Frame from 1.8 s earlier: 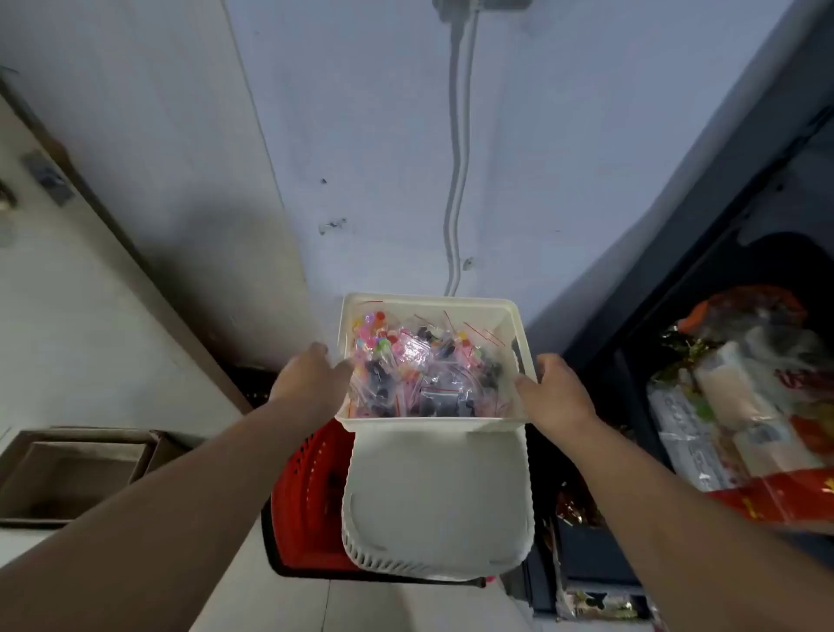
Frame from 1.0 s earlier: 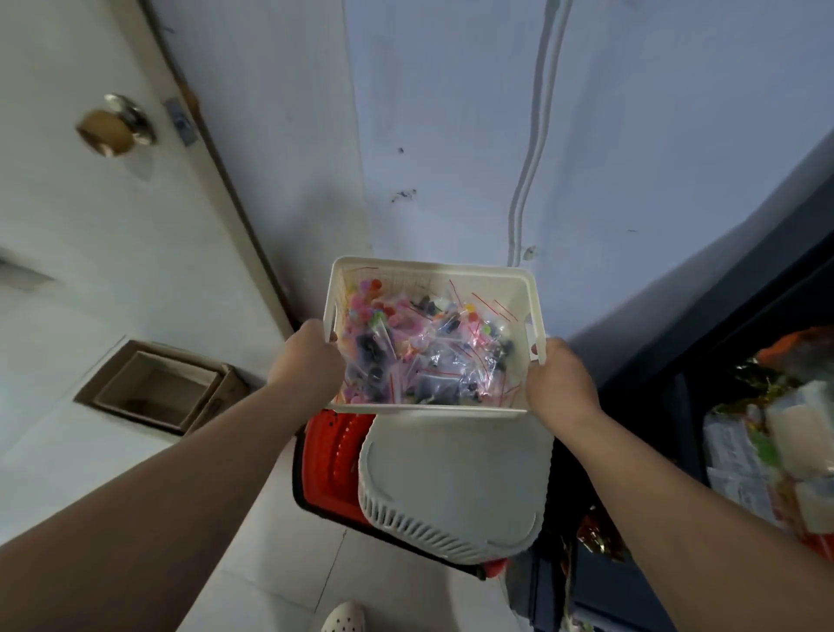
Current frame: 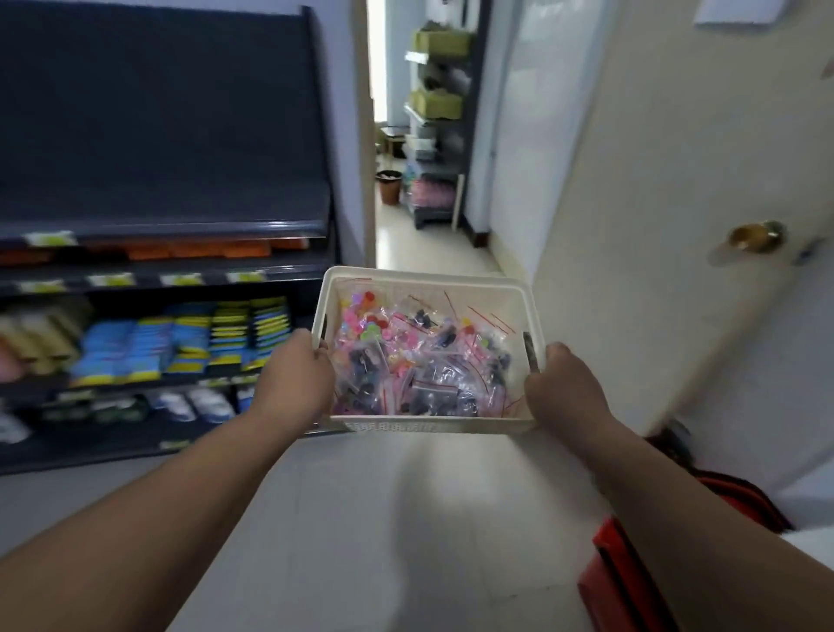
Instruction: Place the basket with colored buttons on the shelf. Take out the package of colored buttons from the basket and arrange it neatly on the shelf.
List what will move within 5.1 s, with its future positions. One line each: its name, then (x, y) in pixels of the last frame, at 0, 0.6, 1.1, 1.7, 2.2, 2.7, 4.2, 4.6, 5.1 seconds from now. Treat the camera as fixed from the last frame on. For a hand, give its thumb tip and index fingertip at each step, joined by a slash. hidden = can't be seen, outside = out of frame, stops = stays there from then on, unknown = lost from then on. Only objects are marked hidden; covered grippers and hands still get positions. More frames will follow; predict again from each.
cream plastic basket: (427, 349) outside outside outside outside outside outside outside outside
left hand: (313, 345)/(320, 352) outside outside outside outside outside outside outside outside
right hand: (541, 377)/(536, 367) (180, 305)/(171, 300) outside outside outside outside outside outside outside

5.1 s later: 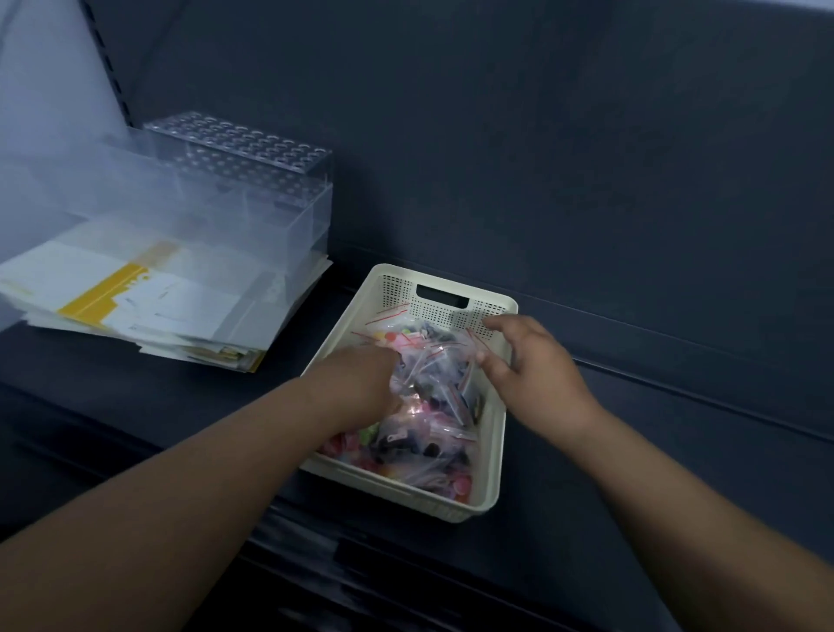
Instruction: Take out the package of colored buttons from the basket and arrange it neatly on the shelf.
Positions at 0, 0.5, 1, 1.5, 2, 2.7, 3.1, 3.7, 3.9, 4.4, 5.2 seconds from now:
bag of pink, red and blue buttons: hidden hidden hidden hidden (680, 372) (636, 415) (629, 403) (610, 394) (619, 403) stops
bag of mostly yellow buttons: hidden hidden hidden hidden hidden hidden hidden hidden hidden (725, 410) (722, 437)
bag of pink buttons with a green one: hidden (399, 332) (455, 313) (472, 325) (664, 396) (602, 392) (602, 388) (599, 380) (616, 385) (691, 434) (686, 398)
left hand: (404, 395)/(398, 375) (392, 335)/(405, 326) (441, 321)/(449, 304) (474, 301)/(470, 295) (670, 391)/(675, 379) (588, 397)/(603, 378) (593, 391)/(606, 372) (590, 383)/(602, 364) (606, 388)/(620, 371) (687, 435)/(698, 417) (685, 403)/(686, 390)
right hand: (480, 350)/(482, 316) (483, 332)/(480, 310) (511, 323)/(509, 303) (530, 314)/(519, 296) (680, 381)/(701, 373) (682, 424)/(676, 420) (631, 450)/(613, 401) (616, 443)/(600, 391) (650, 399)/(631, 381) (709, 400)/(732, 399) (705, 409)/(711, 403)

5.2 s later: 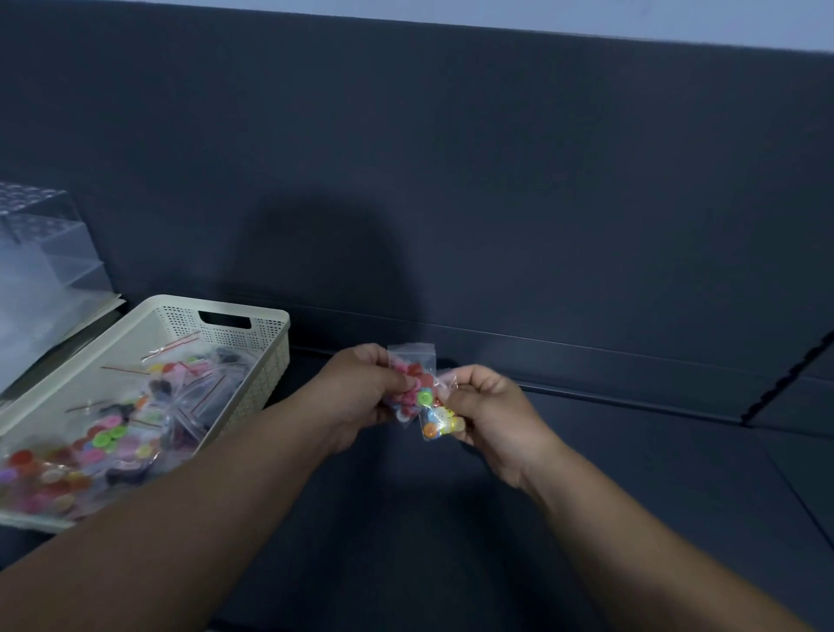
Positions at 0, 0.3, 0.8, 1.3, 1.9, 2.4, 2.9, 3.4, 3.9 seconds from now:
bag of red, orange and blue buttons: hidden hidden hidden hidden (465, 386) (503, 420) (480, 408) (482, 405) (484, 403)
bag of pink buttons with a green one: (412, 382) (405, 382) (366, 384) (373, 385) (435, 394) (440, 393) (424, 395) (473, 397) (560, 428)
left hand: (415, 387)/(408, 374) (401, 388)/(397, 375) (369, 387)/(366, 377) (377, 391)/(374, 377) (426, 399)/(425, 385) (427, 399)/(427, 388) (412, 400)/(416, 389) (458, 401)/(457, 390) (491, 429)/(499, 402)
right hand: (432, 390)/(434, 383) (437, 406)/(438, 395) (456, 437)/(437, 407) (438, 437)/(428, 394) (470, 394)/(474, 394) (532, 412)/(525, 378) (474, 435)/(471, 395) (486, 391)/(481, 396) (578, 429)/(570, 420)

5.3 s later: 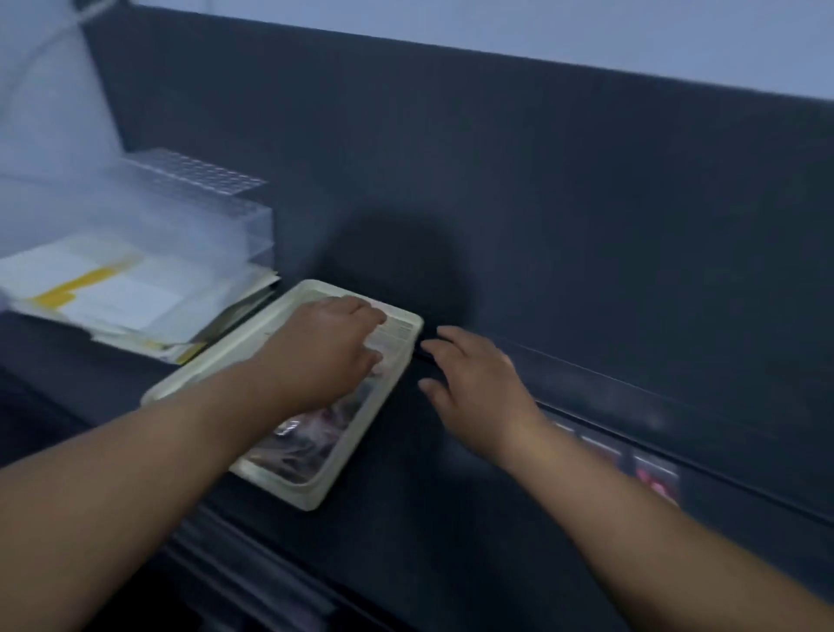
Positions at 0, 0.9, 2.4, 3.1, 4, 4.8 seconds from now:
bag of green and pink buttons: hidden hidden hidden (659, 485) (781, 546) (742, 517)
bag of orange, purple and pink buttons: hidden (238, 395) (359, 325) (611, 421) (747, 478) (685, 467)
left hand: (376, 362)/(373, 334) (194, 360)/(222, 330) (359, 344)/(342, 323) (616, 453)/(615, 417) (764, 526)/(753, 482) (700, 499)/(691, 471)
right hand: (421, 377)/(420, 336) (208, 428)/(227, 392) (351, 346)/(358, 340) (680, 496)/(687, 474) (784, 544)/(805, 534) (760, 565)/(730, 510)

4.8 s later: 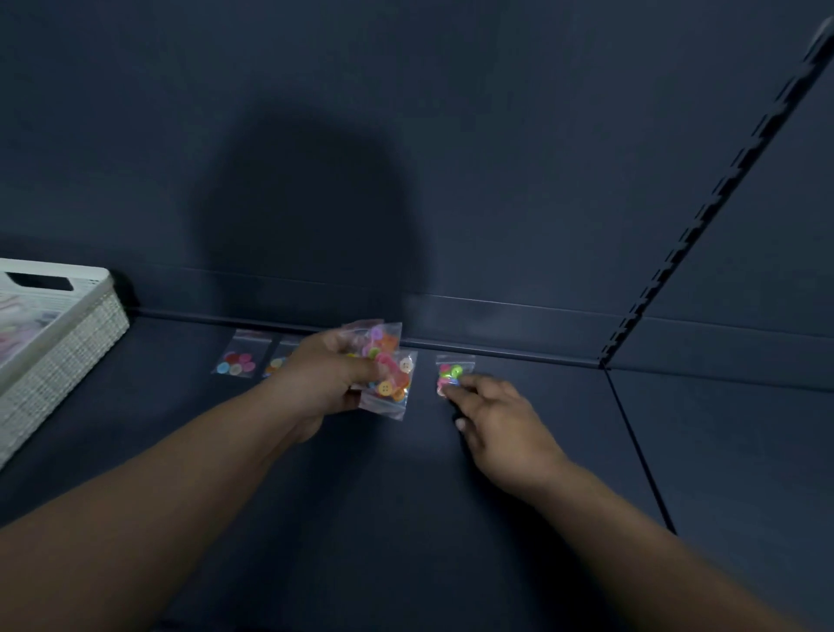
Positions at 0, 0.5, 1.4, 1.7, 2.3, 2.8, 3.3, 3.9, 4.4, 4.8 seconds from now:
bag of blue, orange and pink buttons: hidden hidden (427, 381) (474, 393) (518, 387) (490, 385) stops
bag of orange, purple and pink buttons: (378, 349) (357, 342) (409, 338) (434, 350) (437, 356) (424, 354) (482, 371) (549, 401) (533, 386) (531, 386)
bag of yellow, pink and white buttons: hidden hidden hidden hidden hidden hidden (455, 371) (441, 371) (436, 375) (437, 377)
left hand: (389, 374)/(387, 351) (366, 365)/(364, 344) (424, 364)/(415, 352) (440, 359)/(437, 352) (443, 361)/(443, 354) (433, 361)/(431, 352) (483, 382)/(478, 367) (455, 371)/(457, 368) (437, 387)/(446, 382) (437, 387)/(443, 379)
right hand: (458, 413)/(441, 375) (426, 444)/(424, 377) (421, 377)/(423, 374) (474, 393)/(489, 391) (503, 421)/(498, 380) (482, 421)/(479, 373) (479, 368)/(478, 371) (581, 400)/(560, 402) (514, 429)/(525, 367) (514, 441)/(519, 373)

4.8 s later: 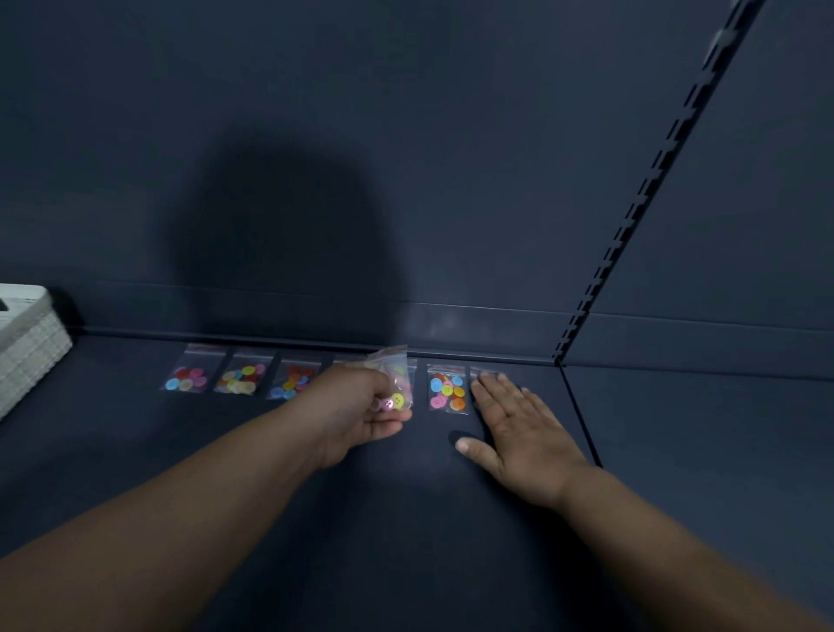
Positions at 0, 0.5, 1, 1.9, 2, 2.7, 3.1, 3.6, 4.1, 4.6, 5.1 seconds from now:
bag of yellow, pink and white buttons: (391, 382) (453, 382) (532, 400) (533, 390) (533, 390) (533, 390) (533, 390) (533, 390) (533, 390) (533, 390) hidden
left hand: (389, 392)/(395, 383) (456, 394)/(453, 376) (472, 423)/(468, 376) (506, 459)/(508, 393) (507, 459)/(506, 392) (461, 442)/(455, 375) (371, 450)/(361, 379) (262, 450)/(261, 378) (294, 458)/(298, 387) (290, 445)/(291, 370) outside
right hand: (463, 441)/(474, 374) (455, 387)/(455, 388) (557, 407)/(556, 377) (528, 441)/(528, 382) (520, 438)/(526, 381) (476, 417)/(487, 366) (381, 440)/(386, 383) (288, 433)/(312, 380) (315, 427)/(336, 372) (289, 424)/(309, 368) outside

